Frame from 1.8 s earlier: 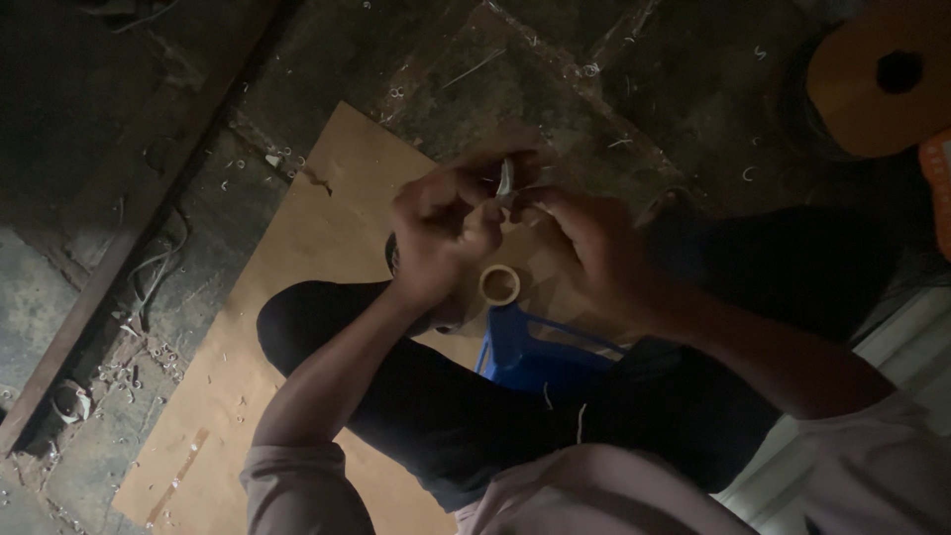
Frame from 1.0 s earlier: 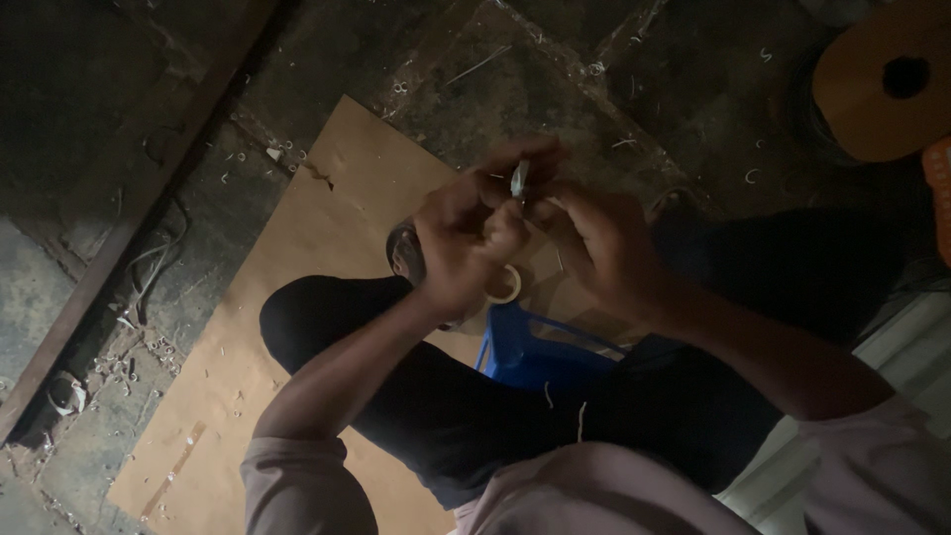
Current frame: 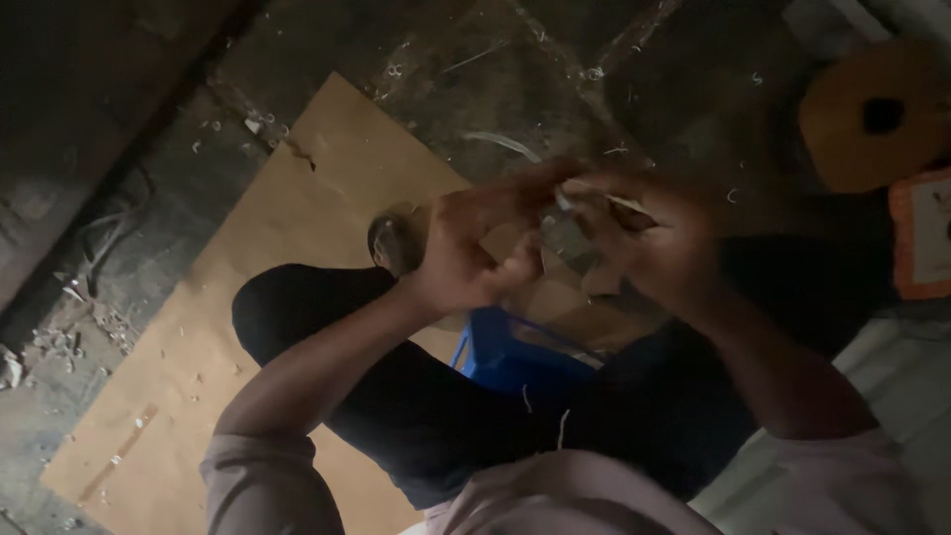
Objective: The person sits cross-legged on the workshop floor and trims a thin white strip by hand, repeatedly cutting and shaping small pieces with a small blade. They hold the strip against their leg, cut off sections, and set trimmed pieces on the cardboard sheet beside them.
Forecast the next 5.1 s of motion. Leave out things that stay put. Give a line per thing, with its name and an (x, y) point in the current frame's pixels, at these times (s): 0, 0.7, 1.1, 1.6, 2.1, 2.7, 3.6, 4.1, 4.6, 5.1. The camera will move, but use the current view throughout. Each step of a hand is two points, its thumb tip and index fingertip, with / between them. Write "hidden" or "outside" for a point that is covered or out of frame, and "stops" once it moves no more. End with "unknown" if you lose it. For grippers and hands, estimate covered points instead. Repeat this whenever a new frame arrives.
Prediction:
small blade with taped handle: (612, 201) (616, 205) (606, 174) (573, 197) (576, 214) (566, 223) (567, 234) (563, 236) stops
thin white strip: (562, 198) (565, 218) (543, 183) (536, 180) (544, 198) (540, 206) (546, 223) (535, 219) (542, 226) (545, 228)
left hand: (530, 242)/(542, 219) (546, 234)/(554, 198) (541, 214)/(541, 189) (524, 199)/(537, 183) (528, 214)/(544, 195) (526, 218)/(539, 203) (536, 238)/(545, 216) (528, 233)/(537, 212) (537, 245)/(540, 231) (543, 249)/(545, 237)
right hand: (579, 211)/(573, 182) (581, 217)/(580, 202) (610, 200)/(581, 177) (566, 232)/(574, 206) (567, 245)/(587, 208) (551, 250)/(557, 233) (556, 264)/(573, 242) (555, 261)/(568, 242) (554, 269)/(566, 250) (554, 272)/(568, 252)

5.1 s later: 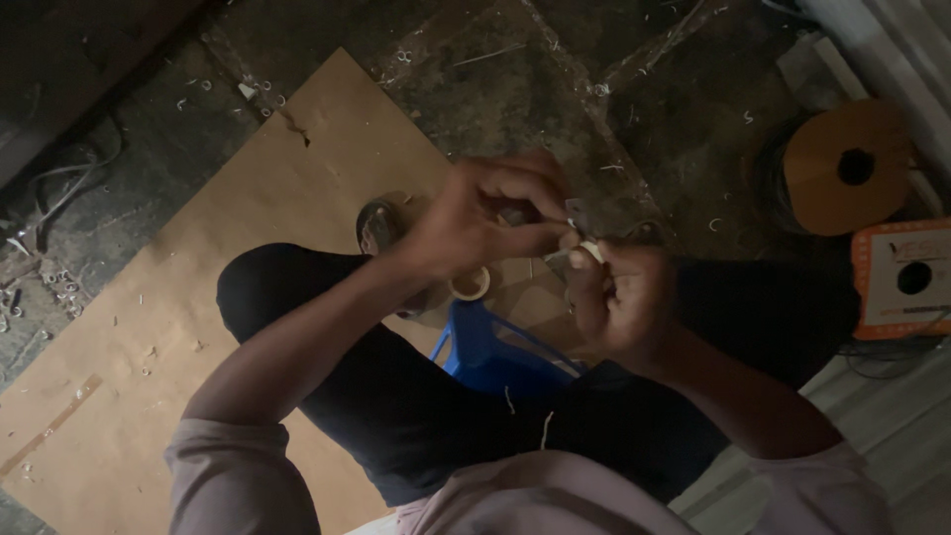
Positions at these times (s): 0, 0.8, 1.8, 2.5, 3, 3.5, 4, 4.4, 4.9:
small blade with taped handle: (587, 241) (611, 205) (597, 207) (597, 199) (591, 206) (586, 204) (570, 204) (583, 215) (600, 230)
thin white strip: (571, 223) (595, 198) (586, 195) (573, 190) (571, 190) (567, 185) (537, 166) (513, 185) (548, 208)
left hand: (566, 244)/(569, 232) (577, 214)/(594, 203) (572, 211)/(580, 202) (574, 206)/(575, 178) (568, 194)/(568, 181) (557, 177)/(558, 180) (533, 159)/(545, 160) (508, 136)/(518, 150) (520, 141)/(523, 138)
right hand: (570, 269)/(588, 250) (590, 234)/(615, 211) (580, 237)/(599, 214) (581, 229)/(600, 208) (571, 214)/(584, 215) (571, 212)/(589, 205) (553, 222)/(572, 209) (586, 200)/(610, 179) (723, 300)/(710, 256)

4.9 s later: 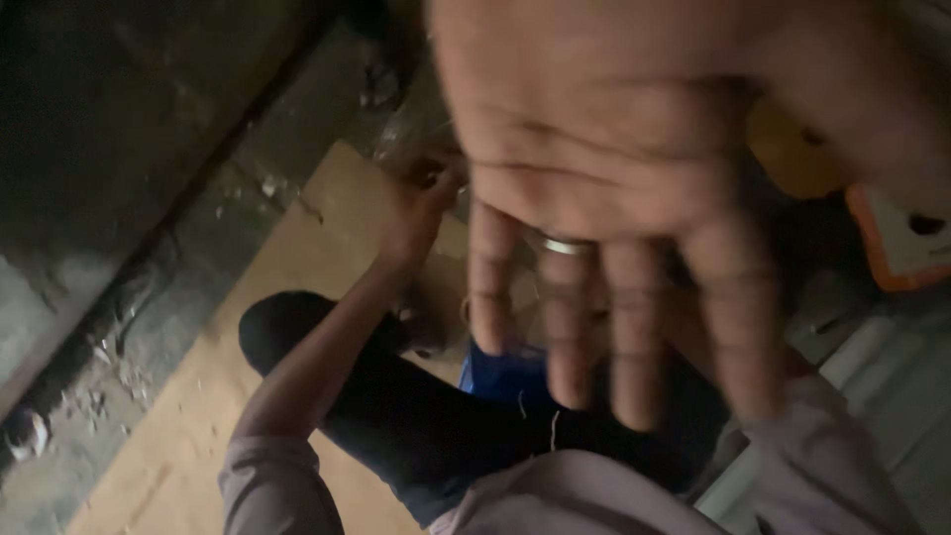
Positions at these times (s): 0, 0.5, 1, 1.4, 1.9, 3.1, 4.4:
small blade with taped handle: (536, 220) (552, 229) (585, 259) (565, 221) (532, 233) (558, 254) (568, 256)
thin white strip: (487, 211) (521, 223) (555, 222) (533, 246) (509, 239) (493, 230) (497, 231)
left hand: (457, 165)/(461, 163) (497, 222)/(503, 218) (537, 230)/(547, 226) (513, 260)/(521, 251) (485, 260)/(479, 260) (487, 252)/(475, 247) (485, 274)/(479, 271)
right hand: (616, 239)/(605, 209) (541, 231)/(544, 221) (579, 278)/(596, 251) (548, 248)/(544, 225) (527, 241)/(527, 239) (554, 251)/(542, 240) (574, 268)/(572, 249)

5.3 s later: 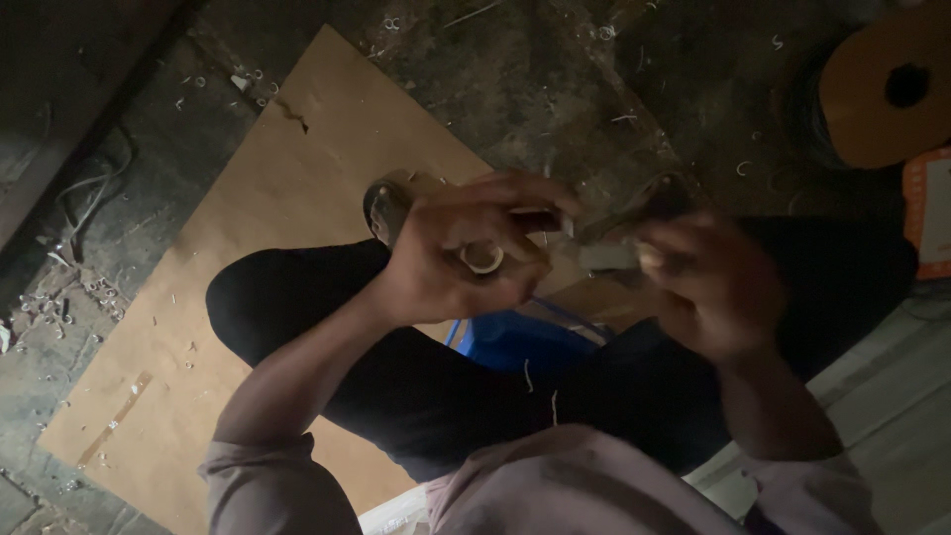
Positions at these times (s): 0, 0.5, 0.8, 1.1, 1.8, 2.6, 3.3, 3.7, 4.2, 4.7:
small blade with taped handle: (633, 256) (609, 264) (604, 267) (622, 273) (584, 281) (580, 288) (603, 293) (591, 289) (574, 282) (581, 287)
thin white strip: (566, 224) (553, 238) (553, 239) (558, 226) (562, 252) (576, 252) (549, 235) (568, 247) (564, 238) (559, 238)
left hand: (542, 272)/(539, 272) (547, 275)/(542, 274) (545, 274)/(541, 272) (536, 275)/(534, 271) (536, 296)/(524, 292) (539, 306)/(517, 296) (509, 287)/(482, 283) (527, 306)/(503, 293) (529, 288)/(508, 287) (527, 273)/(511, 269)
right hand: (639, 267)/(646, 255) (615, 274)/(624, 258) (611, 277)/(621, 263) (619, 289)/(633, 266) (589, 308)/(599, 287) (577, 306)/(596, 279) (612, 320)/(625, 279) (591, 311)/(610, 280) (579, 318)/(589, 295) (584, 313)/(590, 297)

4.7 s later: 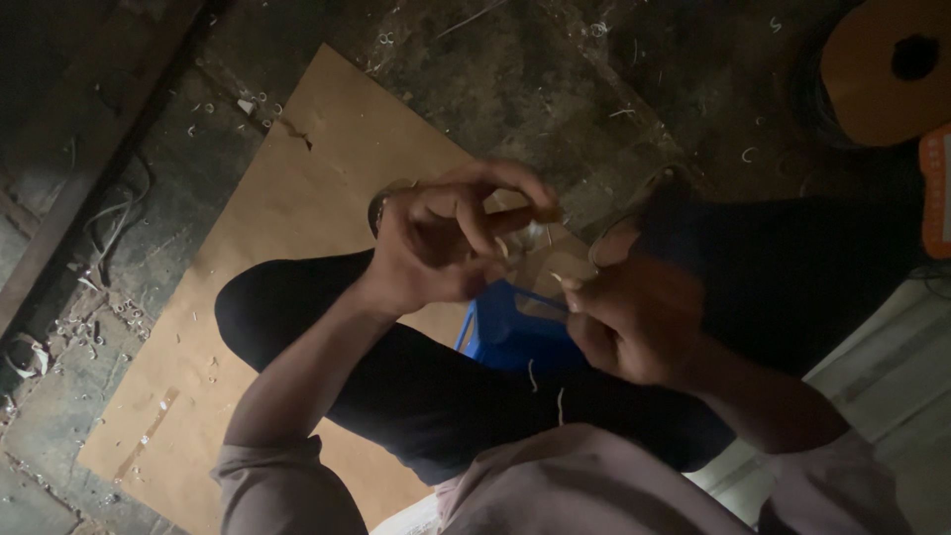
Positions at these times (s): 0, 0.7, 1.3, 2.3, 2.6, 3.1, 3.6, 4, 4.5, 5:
small blade with taped handle: (563, 281) (570, 278) (631, 258) (627, 201) (609, 206) (621, 199) (634, 192) (625, 186) (657, 201) (608, 241)
thin white strip: (532, 233) (512, 277) (474, 289) (582, 246) (577, 261) (579, 241) (588, 242) (595, 231) (567, 211) (562, 221)
left hand: (503, 270)/(487, 267) (484, 315)/(461, 307) (464, 319)/(444, 312) (539, 275)/(559, 233) (557, 263)/(562, 229) (567, 262)/(570, 217) (564, 271)/(571, 242) (566, 281)/(602, 245) (562, 256)/(589, 209) (550, 264)/(581, 204)
right hand: (569, 307)/(571, 290) (591, 318)/(584, 295) (619, 327)/(628, 279) (602, 246)/(617, 203) (587, 241)/(602, 216) (594, 236)/(606, 215) (620, 226)/(631, 206) (619, 226)/(629, 193) (686, 240)/(661, 189) (625, 244)/(621, 229)

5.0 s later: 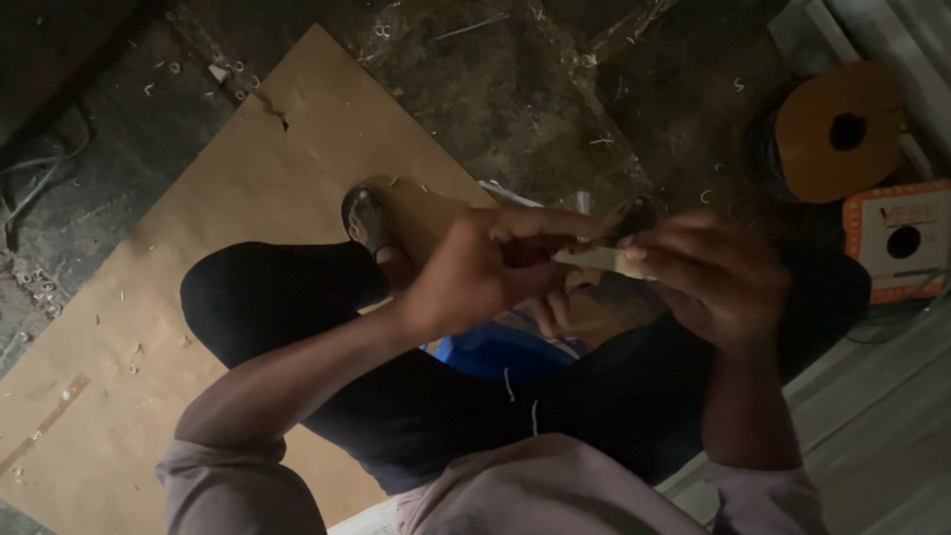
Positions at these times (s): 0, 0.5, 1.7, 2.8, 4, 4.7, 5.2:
small blade with taped handle: (617, 260) (613, 270) (650, 261) (614, 266) (616, 257) (676, 268) (628, 267)
right hand: (631, 265)/(632, 251) (622, 275)/(622, 262) (656, 268)/(657, 250) (625, 260)/(618, 249) (632, 256)/(624, 244) (689, 264)/(687, 255) (643, 268)/(642, 255)

